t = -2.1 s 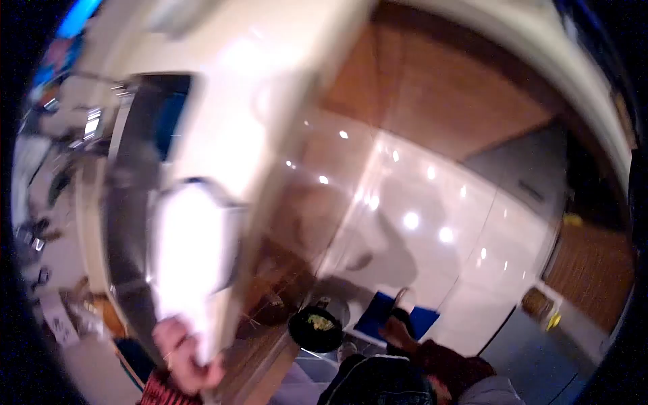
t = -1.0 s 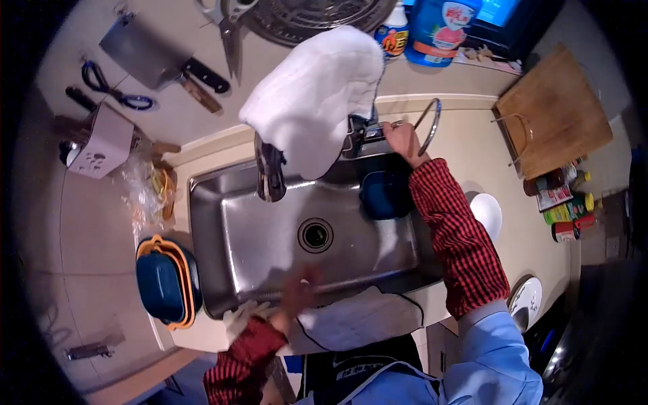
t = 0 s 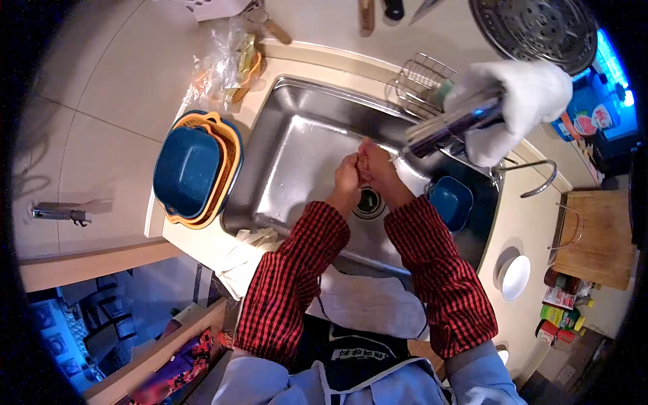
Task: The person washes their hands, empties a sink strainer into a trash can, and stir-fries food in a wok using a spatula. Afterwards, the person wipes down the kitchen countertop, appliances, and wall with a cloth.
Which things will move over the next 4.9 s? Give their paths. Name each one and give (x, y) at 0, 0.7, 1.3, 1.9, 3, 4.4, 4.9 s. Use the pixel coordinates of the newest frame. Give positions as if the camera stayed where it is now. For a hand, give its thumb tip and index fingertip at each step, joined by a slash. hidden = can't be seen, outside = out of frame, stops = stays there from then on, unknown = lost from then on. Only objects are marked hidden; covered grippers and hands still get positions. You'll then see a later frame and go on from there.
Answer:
left hand: (354, 151)/(367, 155) (381, 138)/(388, 144) (389, 166)/(395, 153) (362, 131)/(379, 141) (395, 154)/(400, 150) (388, 200)/(395, 203) (382, 307)/(384, 298)
right hand: (379, 147)/(376, 152) (377, 136)/(361, 142) (379, 166)/(368, 169) (343, 163)/(360, 172) (393, 180)/(392, 167) (414, 237)/(410, 231) (381, 316)/(382, 308)

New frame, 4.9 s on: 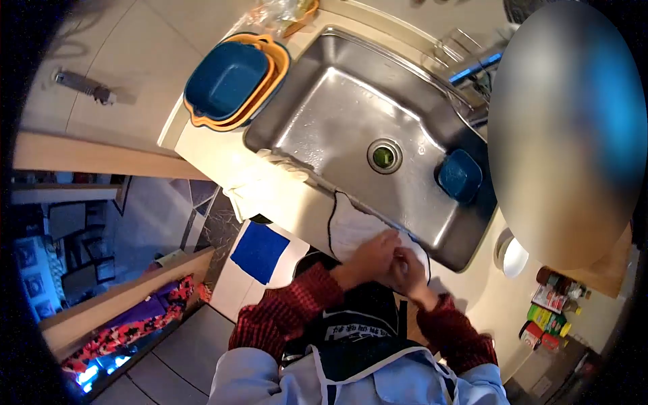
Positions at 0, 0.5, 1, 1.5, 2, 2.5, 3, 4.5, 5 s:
black round trash can: (260, 219) (260, 219) (267, 201) (250, 228) (225, 283) (256, 283) (248, 282) (237, 271) (237, 274)
metal sink strainer basket: (384, 156) (384, 156) (387, 155) (390, 153) (390, 159) (239, 281) (245, 273) (247, 276) (220, 292)
left hand: (392, 250)/(394, 241) (265, 241)/(265, 238) (280, 225)/(276, 221) (249, 254)/(251, 249) (216, 331)/(208, 313) (234, 332)/(227, 319) (233, 327)/(220, 320) (216, 314)/(193, 286) (239, 320)/(205, 284)
right hand: (389, 261)/(390, 252) (395, 186)/(391, 182) (396, 172)/(395, 164) (398, 165)/(402, 158) (409, 183)/(407, 176) (261, 280)/(259, 279) (265, 259)/(257, 262) (266, 264)/(260, 265) (247, 296)/(243, 290)

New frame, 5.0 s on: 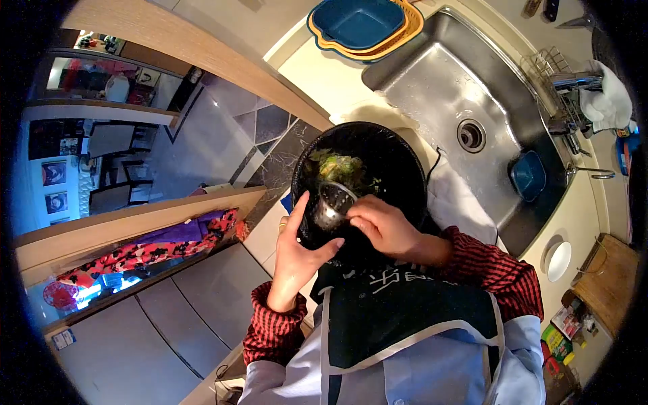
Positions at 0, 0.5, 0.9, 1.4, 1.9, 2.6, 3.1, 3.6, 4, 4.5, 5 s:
metal sink strainer basket: (332, 206) (331, 225) (333, 233) (335, 233) (338, 234) (338, 230) (338, 235) (339, 239) (339, 238) (340, 238) (341, 228)
left hand: (339, 242)/(313, 195) (341, 247)/(320, 204) (344, 254)/(321, 207) (341, 255)/(322, 208) (344, 257)/(328, 213) (343, 257)/(334, 215) (342, 263)/(329, 213) (342, 262)/(327, 213) (341, 261)/(327, 212) (344, 261)/(330, 212) (341, 253)/(331, 210)
right hand: (355, 218)/(351, 210) (355, 238)/(348, 224) (331, 227)/(334, 217) (334, 224)/(334, 216) (332, 225)/(336, 219) (354, 208)/(350, 195) (358, 181)/(355, 175) (339, 230)/(342, 223) (340, 229)/(339, 220) (338, 228)/(337, 222) (376, 205)/(368, 202)

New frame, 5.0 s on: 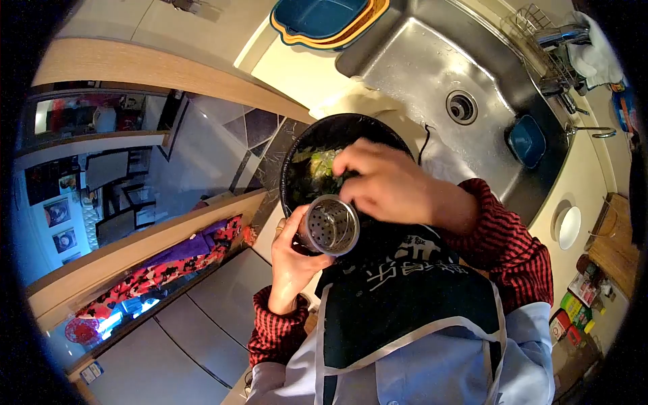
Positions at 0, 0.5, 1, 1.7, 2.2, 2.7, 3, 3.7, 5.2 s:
black round trash can: (348, 177) (350, 172) (347, 174) (347, 175) (351, 170) (365, 159) (357, 161) (353, 171) (347, 172)
metal sink strainer basket: (329, 227) (330, 234) (328, 223) (330, 225) (330, 222) (324, 225) (322, 236) (320, 225) (322, 210)
left hand: (333, 252)/(316, 210) (333, 257)/(318, 210) (336, 246)/(313, 203) (336, 248)/(311, 204) (333, 242)/(308, 203) (327, 249)/(303, 201) (331, 246)/(300, 203) (343, 238)/(300, 199) (334, 231)/(300, 194)
right hand: (360, 199)/(352, 197) (329, 220)/(332, 214) (355, 186)/(358, 178) (358, 180)/(358, 178) (344, 220)/(338, 198) (323, 208)/(323, 189) (301, 228)/(306, 221) (320, 225)/(317, 214) (369, 211)/(357, 196)

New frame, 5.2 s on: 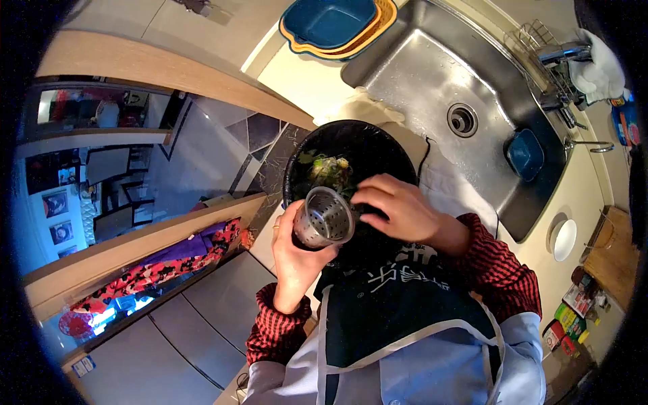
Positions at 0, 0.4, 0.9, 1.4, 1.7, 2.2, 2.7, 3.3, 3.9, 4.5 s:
black round trash can: (350, 182) (347, 192) (348, 191) (319, 200) (301, 192) (322, 158) (322, 160) hidden hidden hidden
metal sink strainer basket: (325, 218) (341, 183) (351, 199) (461, 113) (461, 121) stops
left hand: (335, 238)/(304, 202) (327, 235)/(302, 200) (302, 220)/(276, 195) (271, 236)/(263, 230) (287, 225)/(285, 222) (323, 180)/(323, 180) (346, 185)/(344, 183) (414, 123)/(414, 121) (492, 80)/(492, 79) (520, 80)/(521, 83)
right hand: (370, 220)/(359, 205) (365, 172)/(359, 182) (365, 193)/(364, 199) (466, 113)/(466, 117) (461, 126)/(464, 121) (500, 168)/(502, 169) (475, 156)/(480, 160) (526, 127)/(529, 133) (578, 125)/(572, 132) (576, 125)/(571, 129)

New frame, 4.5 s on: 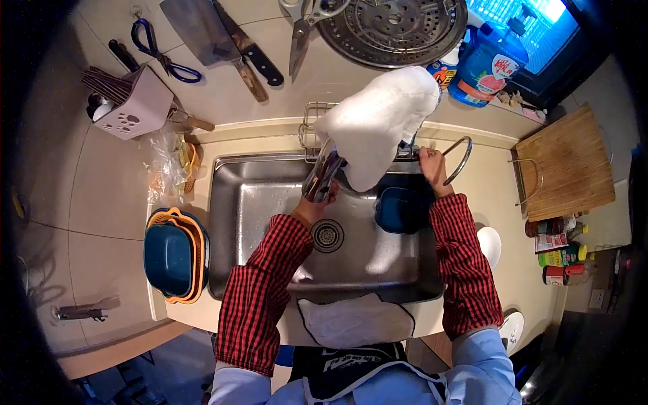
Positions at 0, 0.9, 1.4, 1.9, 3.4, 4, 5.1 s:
left hand: (333, 184)/(336, 185) (314, 265)/(313, 260) (313, 277)/(311, 271) (316, 278)/(313, 273) (328, 272)/(330, 269) (336, 334)/(346, 317) (420, 390)/(422, 381)
right hand: (421, 147)/(420, 153) (287, 189)/(295, 202) (302, 204)/(304, 199) (314, 218)/(315, 206) (379, 275)/(378, 265) (355, 335)/(368, 314) (426, 391)/(430, 386)

